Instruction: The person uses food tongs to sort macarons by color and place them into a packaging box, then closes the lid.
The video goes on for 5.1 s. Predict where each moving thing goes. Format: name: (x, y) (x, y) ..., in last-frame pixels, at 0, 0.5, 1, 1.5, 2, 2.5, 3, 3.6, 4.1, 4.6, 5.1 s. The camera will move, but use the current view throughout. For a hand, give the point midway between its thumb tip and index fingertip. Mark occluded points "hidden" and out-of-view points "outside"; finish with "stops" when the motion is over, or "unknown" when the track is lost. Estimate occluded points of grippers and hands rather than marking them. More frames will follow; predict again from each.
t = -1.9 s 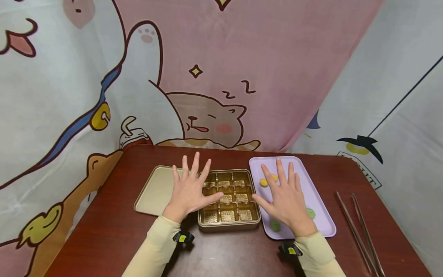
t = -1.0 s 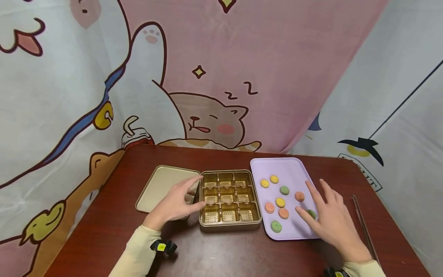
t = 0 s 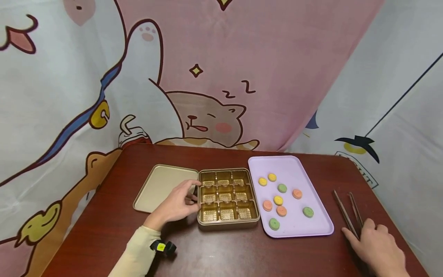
metal food tongs: (355, 222) (359, 221) (362, 216) (340, 215) (325, 221) (320, 217) (317, 216) (314, 213) (290, 211) (263, 213) (239, 220)
pink macaron: (297, 194) (297, 194) (297, 194) (297, 194) (297, 194) (297, 194) (297, 194) (292, 188) (271, 185) (246, 190) (221, 203)
right hand: (362, 236) (366, 237) (369, 226) (350, 221) (340, 229) (331, 224) (331, 225) (327, 221) (307, 216) (282, 215) (261, 222)

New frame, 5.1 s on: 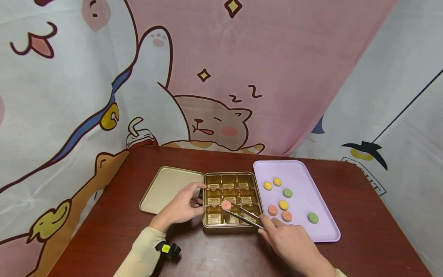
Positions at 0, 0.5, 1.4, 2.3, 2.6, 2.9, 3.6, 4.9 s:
metal food tongs: (249, 219) (241, 224) (255, 218) (293, 217) (294, 219) (293, 223) stops
pink macaron: (226, 205) (219, 211) (210, 219) stops
right hand: (266, 225) (259, 230) (271, 223) (311, 231) (311, 232) (310, 237) stops

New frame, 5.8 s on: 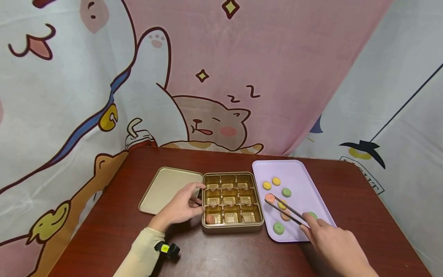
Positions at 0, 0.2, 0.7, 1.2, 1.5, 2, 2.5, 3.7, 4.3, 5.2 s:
metal food tongs: (291, 214) (287, 211) (268, 204) (244, 205) (238, 205) (238, 204) (240, 205) (267, 206) (288, 211) (306, 224)
pink macaron: (270, 199) (266, 195) (246, 190) (223, 193) (217, 195) (214, 203) stops
right hand: (309, 227) (305, 223) (283, 213) (262, 212) (255, 212) (254, 211) (256, 211) (282, 214) (305, 223) (324, 238)

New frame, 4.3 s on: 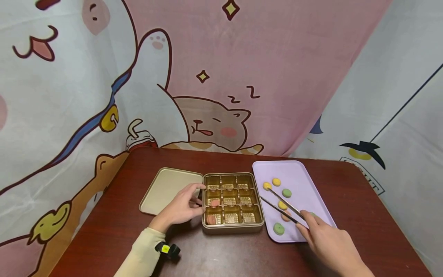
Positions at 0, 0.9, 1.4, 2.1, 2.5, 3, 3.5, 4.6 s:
metal food tongs: (288, 211) (307, 224) (308, 227) (308, 232) (308, 232) (307, 233) (306, 231) (288, 211)
pink macaron: (286, 216) (286, 216) (286, 216) (286, 216) (285, 216) (285, 217) (285, 214) (264, 194)
right hand: (306, 223) (325, 239) (327, 242) (323, 247) (322, 248) (323, 249) (323, 249) (302, 222)

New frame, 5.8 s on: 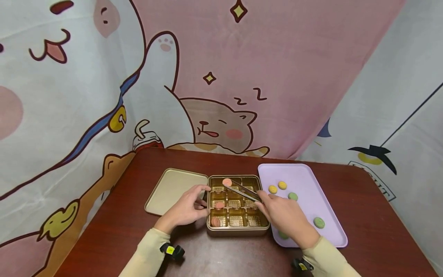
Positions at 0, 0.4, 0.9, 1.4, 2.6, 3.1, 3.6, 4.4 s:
metal food tongs: (248, 194) (241, 191) (241, 189) (242, 190) (265, 196) (283, 200) (290, 203) (290, 201)
pink macaron: (227, 182) (219, 181) (217, 190) stops
right hand: (263, 201) (256, 198) (256, 197) (257, 199) (282, 206) (298, 211) (306, 212) (304, 211)

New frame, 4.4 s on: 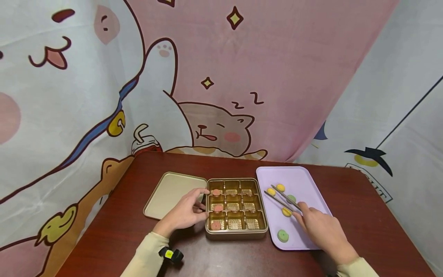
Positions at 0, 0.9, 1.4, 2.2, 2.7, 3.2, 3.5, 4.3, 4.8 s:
metal food tongs: (288, 203) (288, 205) (289, 205) (287, 202) (278, 208) (266, 219) (261, 224) (263, 223) (264, 222)
yellow macaron: (271, 192) (270, 192) (271, 191) (267, 187) (256, 193) (244, 205) (238, 212) (232, 224) (232, 224)
right hand: (301, 213) (302, 214) (303, 214) (301, 213) (294, 219) (282, 228) (277, 233) stops

